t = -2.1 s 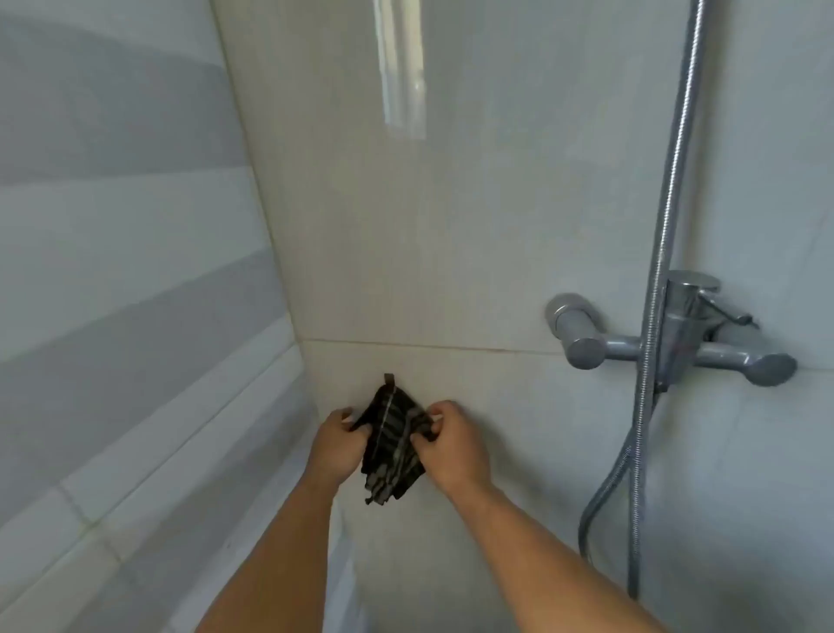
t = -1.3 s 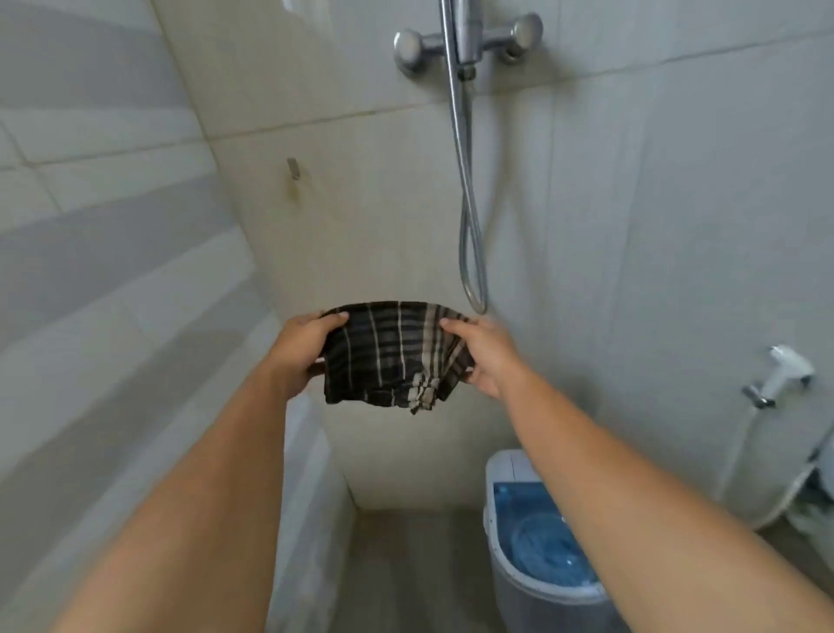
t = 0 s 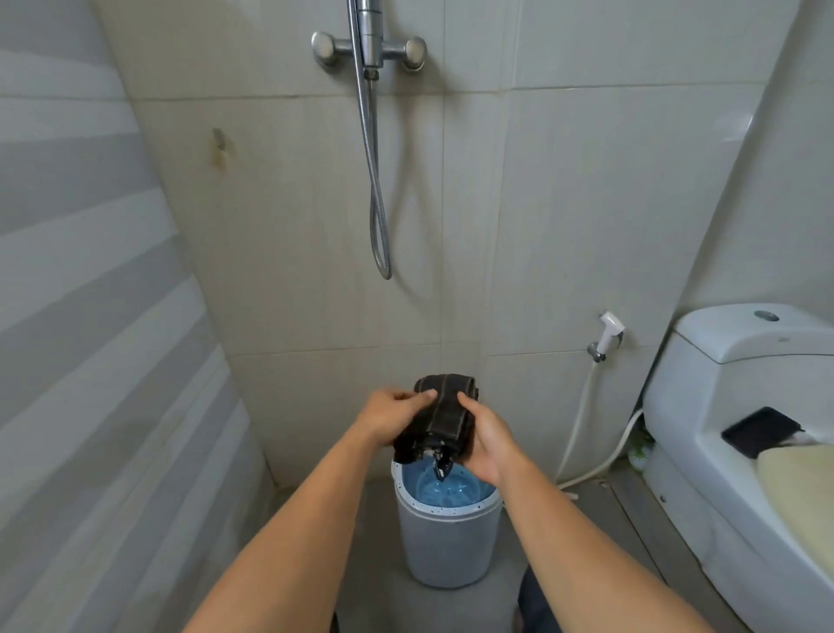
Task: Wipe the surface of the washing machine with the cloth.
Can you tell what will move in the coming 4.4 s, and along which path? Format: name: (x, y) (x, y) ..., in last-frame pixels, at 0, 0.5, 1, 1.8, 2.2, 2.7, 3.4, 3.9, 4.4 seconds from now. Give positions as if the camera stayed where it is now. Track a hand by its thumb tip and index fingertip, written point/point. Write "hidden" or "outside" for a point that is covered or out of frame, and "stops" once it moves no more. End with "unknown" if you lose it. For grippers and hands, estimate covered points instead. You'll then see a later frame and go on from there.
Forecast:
dark plaid cloth: (440, 420) (456, 418) (462, 494) (408, 410) (405, 404) (397, 423) (399, 428) (397, 429) (405, 426)
left hand: (435, 393)/(429, 401) (454, 417)/(444, 412) (405, 456)/(401, 468) (394, 470)/(401, 467) stops
right hand: (454, 398)/(436, 408) (459, 397)/(453, 415) (455, 484)/(453, 488) (409, 419)/(413, 406) (407, 406)/(413, 400) (398, 425)/(398, 415) (397, 425)/(393, 422) (397, 428)/(393, 423) (410, 430)/(405, 422)

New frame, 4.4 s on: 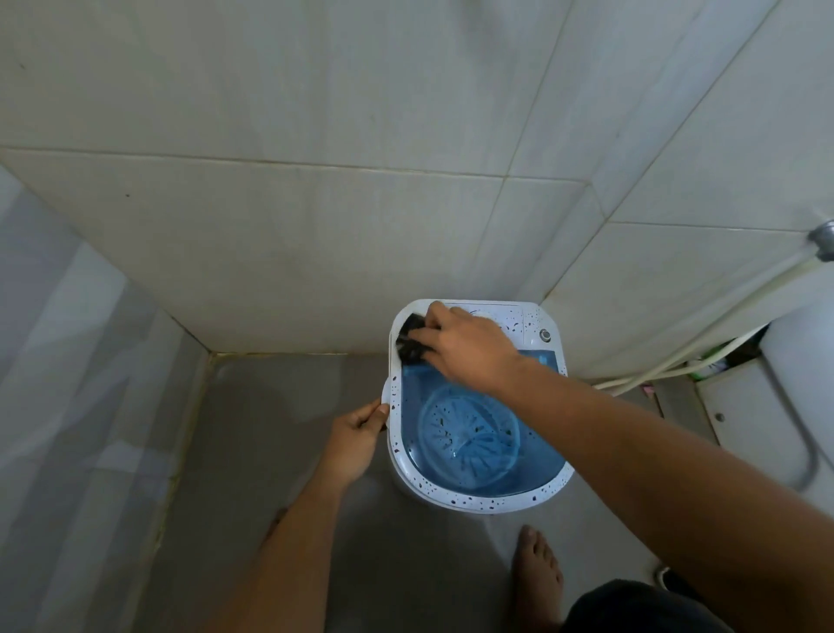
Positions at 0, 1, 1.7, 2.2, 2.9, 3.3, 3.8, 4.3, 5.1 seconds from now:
dark plaid cloth: (413, 339) (440, 312) (381, 329) (489, 294) (494, 293) (511, 337) (526, 300) (533, 316) (406, 300)
right hand: (423, 349)/(413, 329) (448, 333)/(449, 306) (406, 344)/(393, 327) (494, 294)/(494, 289) (504, 297)/(504, 293) (522, 362)/(518, 334) (528, 314)/(532, 296) (538, 333)/(540, 311) (431, 315)/(422, 303)

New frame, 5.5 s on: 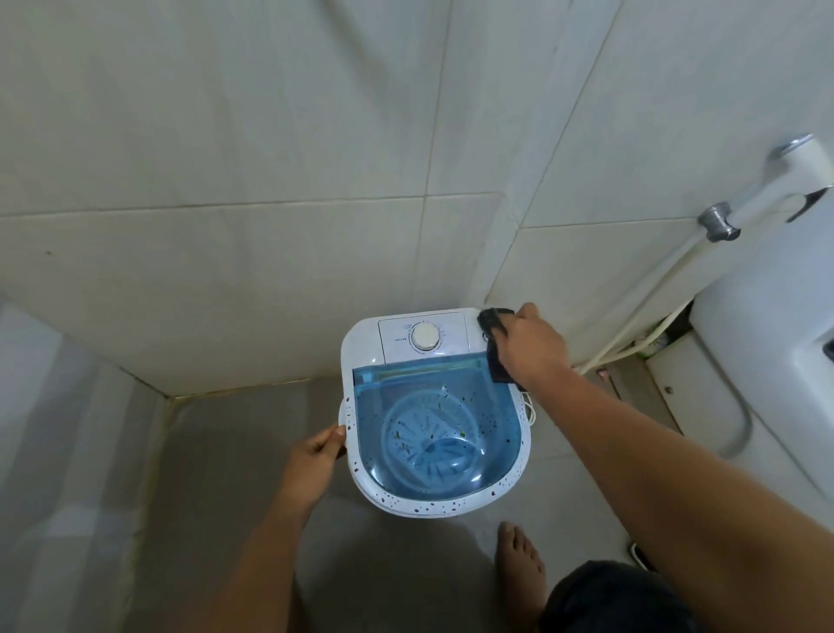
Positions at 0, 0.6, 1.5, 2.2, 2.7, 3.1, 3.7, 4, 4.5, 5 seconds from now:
dark plaid cloth: (495, 337) (447, 329) (456, 348) (523, 409) (508, 354) (531, 417) (503, 515) (433, 524) (454, 537) (378, 491)
right hand: (494, 328)/(499, 321) (461, 350)/(460, 332) (470, 366)/(458, 343) (528, 414)/(523, 389) (508, 347)/(499, 329) (528, 408)/(527, 389) (510, 515)/(518, 479) (432, 559)/(430, 508) (473, 571)/(448, 527) (406, 512)/(376, 483)

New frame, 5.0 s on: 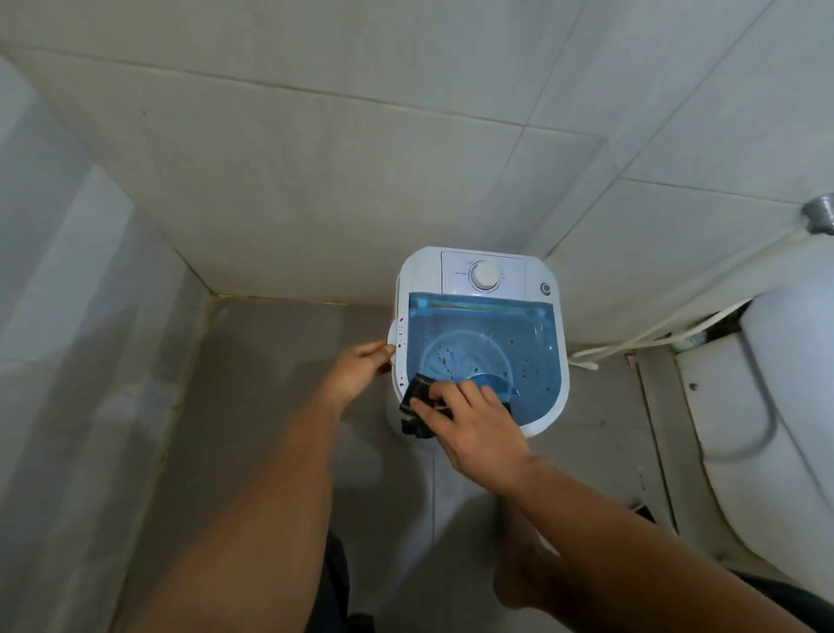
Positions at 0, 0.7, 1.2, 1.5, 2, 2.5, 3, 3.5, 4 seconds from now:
dark plaid cloth: (420, 406) (389, 364) (397, 259) (413, 266) (403, 298) (383, 330) (399, 321) (404, 451) (426, 368)
left hand: (394, 350)/(403, 349) (357, 327)/(395, 353) (359, 324)/(393, 351) (346, 320)/(393, 353) (344, 316)/(390, 352) (327, 318)/(388, 354) (323, 318)/(381, 352) (350, 328)/(383, 356) (393, 350)/(398, 351)
right hand: (442, 430)/(420, 398) (410, 384)/(388, 362) (418, 277)/(404, 254) (418, 240)/(407, 228) (428, 315)/(407, 296) (402, 347)/(382, 327) (422, 322)/(398, 301) (426, 453)/(395, 434) (443, 394)/(426, 360)

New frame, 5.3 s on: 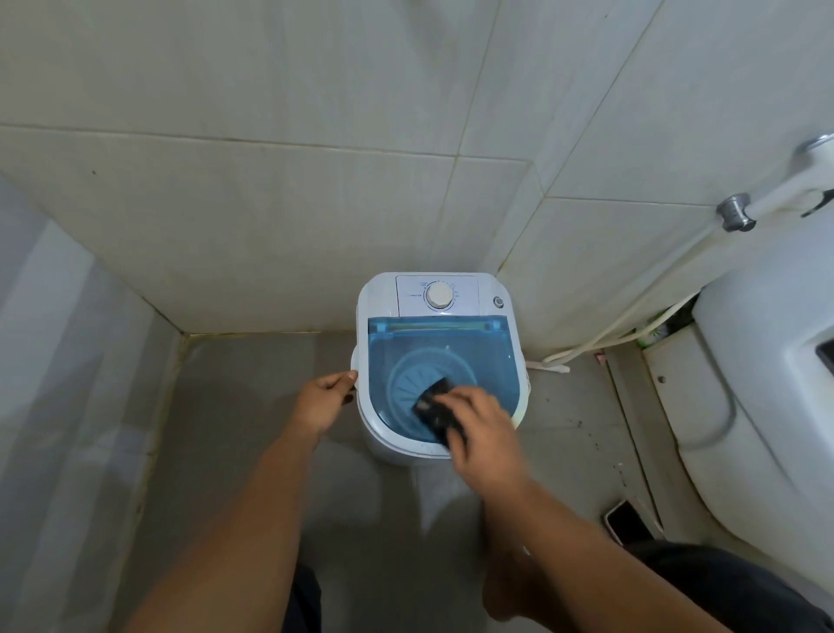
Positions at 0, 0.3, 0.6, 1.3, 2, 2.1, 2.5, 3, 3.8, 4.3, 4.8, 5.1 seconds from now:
dark plaid cloth: (437, 410) (507, 380) (410, 439) (469, 427) (354, 404) (345, 380) (351, 300) (358, 347) (417, 271) (372, 266) (346, 331) (388, 509)
left hand: (355, 375)/(360, 376) (353, 377)/(358, 379) (355, 377)/(360, 379) (356, 375)/(363, 377) (325, 383)/(354, 382) (321, 386)/(347, 386) (322, 389)/(355, 380) (324, 391)/(354, 384) (347, 375)/(359, 377) (351, 380)/(360, 371) (304, 393)/(322, 376) (339, 381)/(346, 374)
right hand: (451, 433)/(439, 399) (513, 390)/(514, 363) (424, 475)/(411, 432) (475, 465)/(469, 429) (365, 439)/(344, 407) (356, 408)/(338, 378) (362, 315)/(349, 288) (374, 357)/(357, 318) (427, 281)/(421, 255) (385, 283)/(372, 260) (371, 351)/(350, 330) (408, 521)/(385, 517)

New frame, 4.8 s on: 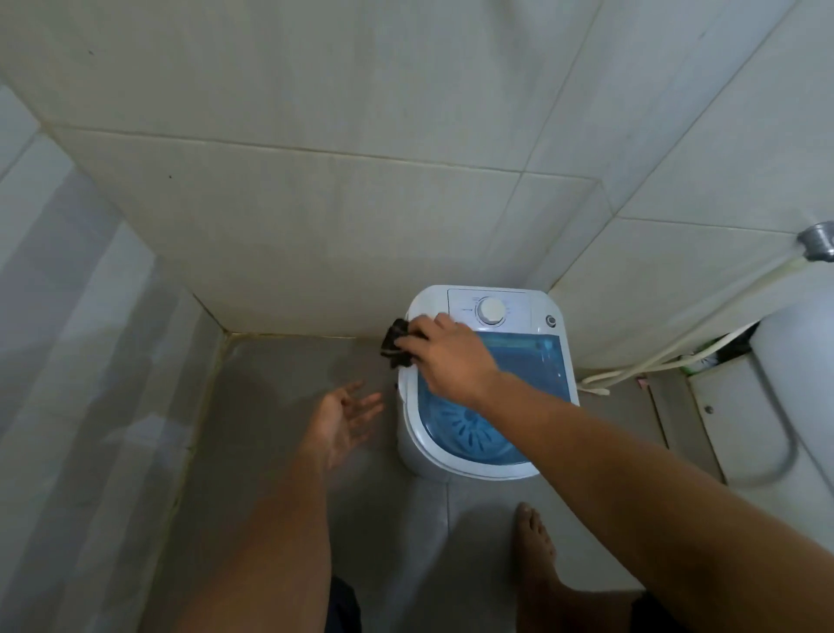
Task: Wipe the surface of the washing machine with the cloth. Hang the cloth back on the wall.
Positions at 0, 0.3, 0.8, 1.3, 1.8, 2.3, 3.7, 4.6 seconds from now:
dark plaid cloth: (399, 342) (434, 529) (563, 395) (546, 444) (514, 411) (445, 343) (670, 518) hidden
left hand: (352, 402)/(368, 385) (389, 392)/(395, 385) (404, 393)/(401, 375) (405, 395)/(404, 382) (407, 401)/(408, 378) (405, 397)/(407, 382) (626, 542)/(584, 465) unknown
right hand: (422, 364)/(402, 342) (454, 543)/(431, 537) (564, 410)/(573, 377) (540, 472)/(547, 440) (518, 441)/(517, 406) (445, 376)/(431, 340) (741, 462)/(643, 442) unknown

